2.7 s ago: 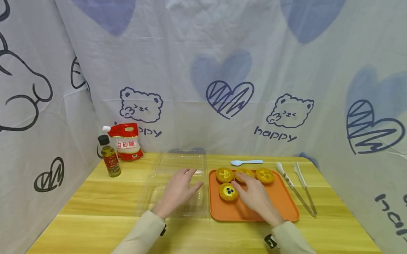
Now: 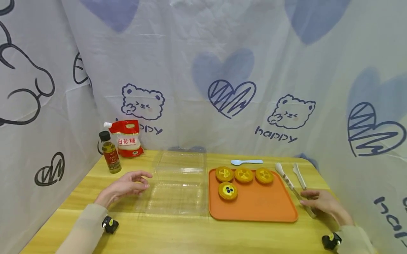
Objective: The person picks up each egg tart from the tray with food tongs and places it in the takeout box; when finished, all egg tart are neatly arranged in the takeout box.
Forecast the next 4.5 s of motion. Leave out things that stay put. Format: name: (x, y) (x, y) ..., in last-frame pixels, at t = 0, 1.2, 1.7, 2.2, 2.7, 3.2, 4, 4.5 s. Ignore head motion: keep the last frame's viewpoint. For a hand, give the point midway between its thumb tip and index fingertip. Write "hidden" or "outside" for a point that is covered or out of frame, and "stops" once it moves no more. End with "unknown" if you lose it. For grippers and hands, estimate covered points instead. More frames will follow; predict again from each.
white-tipped food tongs: (298, 186) (294, 177) (292, 180) (291, 184) (291, 185) (290, 184) (283, 180) (269, 178)
yellow fruit egg tart: (265, 176) (265, 176) (265, 176) (265, 176) (265, 176) (265, 175) (256, 169) (243, 168)
right hand: (295, 193) (293, 182) (294, 182) (294, 186) (291, 187) (291, 187) (285, 181) (273, 179)

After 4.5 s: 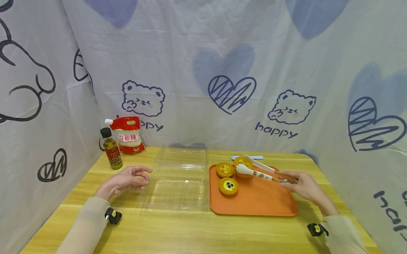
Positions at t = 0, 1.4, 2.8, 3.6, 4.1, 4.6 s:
white-tipped food tongs: (268, 174) (222, 171) (198, 179) (188, 181) stops
yellow fruit egg tart: (243, 164) (200, 163) (173, 176) (164, 182) stops
right hand: (273, 174) (232, 174) (206, 178) (196, 179) (196, 178) (199, 178)

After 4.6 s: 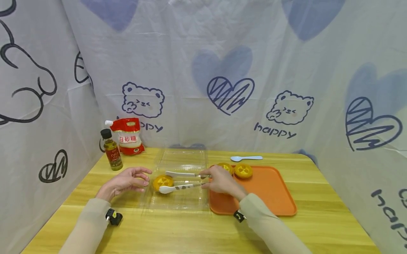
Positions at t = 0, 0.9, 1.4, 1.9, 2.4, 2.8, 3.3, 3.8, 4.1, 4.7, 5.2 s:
white-tipped food tongs: (191, 181) (194, 180) (206, 177) (221, 177) (236, 178) (248, 180) (257, 186) (255, 189) (254, 188) (252, 184) (248, 181)
blueberry egg tart: (227, 187) (227, 187) (227, 187) (227, 187) (227, 187) (227, 187) (227, 187) (227, 187) (227, 187) (226, 181) (222, 177)
right hand: (198, 178) (202, 178) (215, 178) (230, 178) (243, 179) (254, 181) (262, 185) (260, 187) (259, 187) (259, 183) (255, 180)

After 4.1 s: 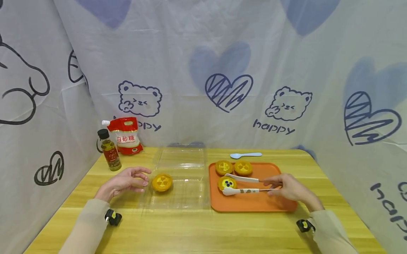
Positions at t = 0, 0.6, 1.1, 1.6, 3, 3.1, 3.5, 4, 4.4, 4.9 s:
white-tipped food tongs: (254, 186) (253, 181) (249, 178) (240, 177) (205, 186) (204, 186) (202, 188) (203, 186) (206, 186) (202, 188)
blueberry egg tart: (227, 185) (226, 179) (222, 175) (212, 174) (178, 191) (178, 192) (174, 195) (174, 195) (174, 195) (169, 198)
right hand: (260, 184) (259, 180) (256, 178) (248, 176) (214, 182) (213, 183) (209, 183) (211, 182) (214, 182) (210, 183)

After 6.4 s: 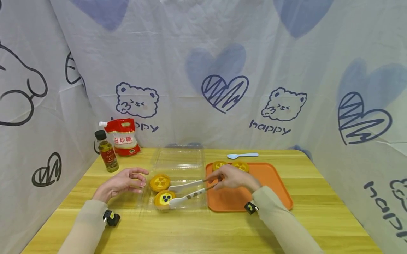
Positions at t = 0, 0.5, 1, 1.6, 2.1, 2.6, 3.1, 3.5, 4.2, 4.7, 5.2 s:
white-tipped food tongs: (200, 187) (198, 187) (206, 182) (223, 177) (237, 174) (249, 174) (259, 172) (266, 172) stops
right hand: (207, 182) (206, 182) (214, 179) (230, 176) (244, 173) (256, 174) (265, 173) (271, 172) stops

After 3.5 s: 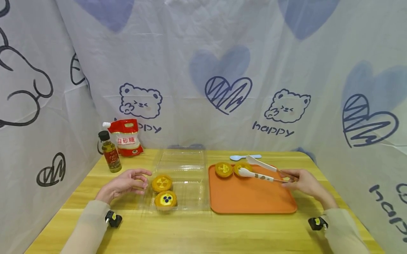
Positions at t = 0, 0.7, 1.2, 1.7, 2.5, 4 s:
white-tipped food tongs: (269, 174) (268, 175) (268, 176) (268, 175) (258, 175) (235, 174)
yellow fruit egg tart: (243, 169) (243, 169) (243, 170) (242, 169) (232, 169) (208, 168)
right hand: (274, 174) (273, 176) (272, 176) (273, 176) (265, 175) (243, 175)

